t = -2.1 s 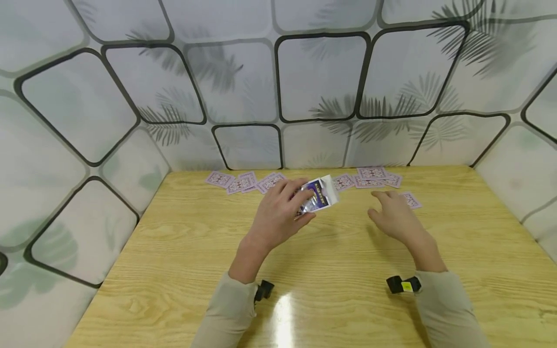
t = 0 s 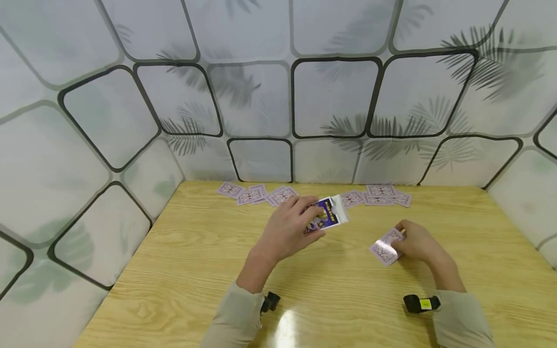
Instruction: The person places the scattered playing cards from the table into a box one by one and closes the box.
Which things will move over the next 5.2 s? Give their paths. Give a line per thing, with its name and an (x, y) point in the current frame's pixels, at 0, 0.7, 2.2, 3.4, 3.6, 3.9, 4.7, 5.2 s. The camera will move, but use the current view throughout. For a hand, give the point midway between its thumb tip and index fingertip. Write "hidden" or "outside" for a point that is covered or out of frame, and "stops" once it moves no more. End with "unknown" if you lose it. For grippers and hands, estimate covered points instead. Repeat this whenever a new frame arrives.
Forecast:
purple playing card box: (324, 214) (323, 213) (322, 214) (324, 209) (320, 207) (313, 203) stops
pink-backed playing card: (388, 246) (375, 218) (354, 206) hidden hidden hidden hidden hidden
pink-backed playing card: (380, 190) (380, 190) (380, 190) (380, 190) (380, 190) (380, 190) (380, 190) (375, 206)
pink-backed playing card: (400, 199) (400, 199) (400, 199) (400, 199) (400, 199) (400, 199) (400, 199) (390, 213)
left hand: (324, 223) (324, 223) (324, 222) (323, 218) (319, 216) (313, 212) stops
right hand: (393, 237) (381, 210) (371, 199) (350, 213) (351, 212) (358, 210) (397, 210) (392, 234)

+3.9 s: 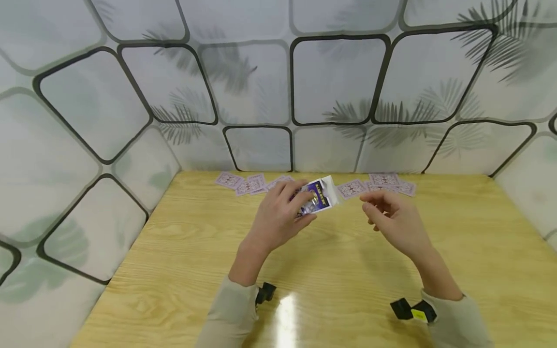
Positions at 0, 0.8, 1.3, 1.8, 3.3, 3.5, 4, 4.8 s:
purple playing card box: (314, 196) (313, 198) (311, 198) (314, 200) (319, 203) (320, 202) stops
pink-backed playing card: (384, 180) (384, 180) (380, 198) (373, 228) (379, 212) (383, 193) (370, 190) (364, 193)
pink-backed playing card: (405, 188) (405, 188) (396, 206) (394, 235) stops
left hand: (314, 206) (313, 208) (311, 209) (314, 210) (318, 213) (319, 213) (323, 213) (326, 214)
right hand: (361, 203) (401, 201) (396, 226) (401, 243) (384, 204) (389, 191) (379, 193) (373, 196)

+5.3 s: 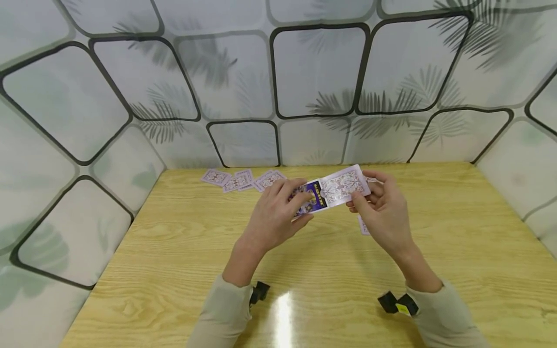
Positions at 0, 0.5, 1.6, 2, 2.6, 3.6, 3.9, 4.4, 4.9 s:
pink-backed playing card: (345, 185) (343, 187) (342, 192) (338, 194) (323, 183) (322, 186) (324, 186) (325, 189) hidden
right hand: (357, 184) (355, 185) (350, 193) (348, 194) (333, 178) (327, 192) (329, 191) (327, 193) (327, 195)

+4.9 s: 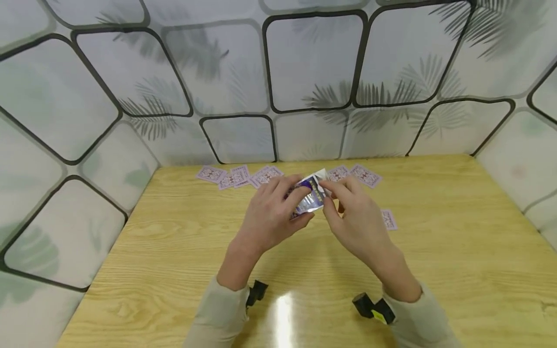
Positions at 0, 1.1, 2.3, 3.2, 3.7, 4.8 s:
pink-backed playing card: (387, 220) (387, 220) (380, 223) (371, 199) (372, 181) (356, 188)
left hand: (310, 201) (310, 208) (309, 211) (309, 212) (310, 212) (315, 212)
right hand: (324, 192) (380, 216) (387, 226) (382, 195) (386, 179) (375, 188)

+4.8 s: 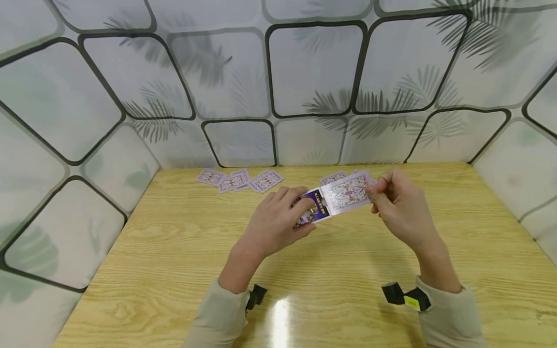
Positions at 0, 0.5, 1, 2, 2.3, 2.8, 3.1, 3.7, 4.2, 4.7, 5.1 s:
pink-backed playing card: (351, 191) (348, 193) (343, 196) (333, 198) (331, 197) (329, 198) (328, 198) (327, 197) hidden hidden hidden
right hand: (373, 193) (369, 193) (360, 194) (343, 196) (342, 196) (336, 199) (333, 200) (330, 203) (339, 198) (373, 188) (373, 185)

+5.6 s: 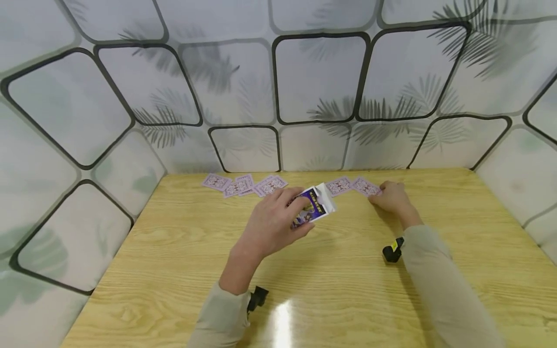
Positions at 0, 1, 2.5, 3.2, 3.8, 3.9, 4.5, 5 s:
pink-backed playing card: (366, 188) (371, 198) (346, 192) (343, 195) (341, 195) (341, 195) (336, 196) (331, 197)
right hand: (375, 193) (381, 203) (362, 183) (359, 184) (358, 185) (357, 186) (352, 189) (346, 192)

